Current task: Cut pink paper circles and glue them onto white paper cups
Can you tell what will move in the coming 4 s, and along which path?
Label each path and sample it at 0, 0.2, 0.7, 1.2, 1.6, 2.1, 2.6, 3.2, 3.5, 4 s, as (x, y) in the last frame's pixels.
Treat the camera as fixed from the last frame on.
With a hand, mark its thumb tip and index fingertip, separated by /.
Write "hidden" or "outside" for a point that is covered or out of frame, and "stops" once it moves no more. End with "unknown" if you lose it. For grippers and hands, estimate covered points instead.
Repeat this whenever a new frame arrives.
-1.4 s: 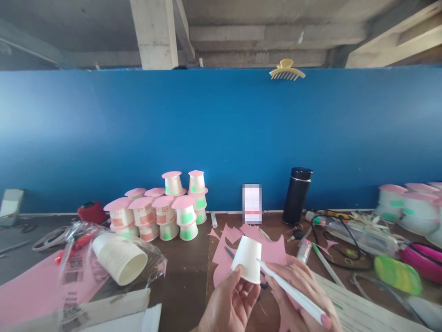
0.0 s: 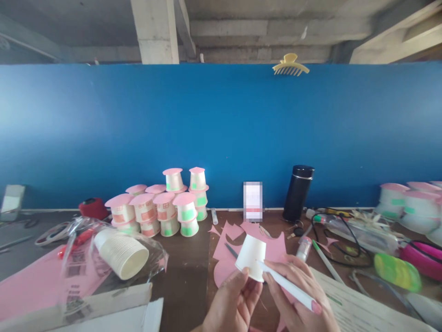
white marker with pink end: (290, 288) (289, 287) (287, 285) (287, 286) (284, 288) (283, 290) (281, 292) (283, 295) (296, 285) (290, 286)
right hand: (272, 278)/(264, 267) (271, 280)/(264, 267) (268, 279)/(263, 266) (270, 279)/(264, 268) (267, 281)/(259, 272) (267, 281)/(259, 272) (265, 284)/(255, 272) (266, 286)/(258, 275) (274, 276)/(267, 264) (269, 279)/(263, 267)

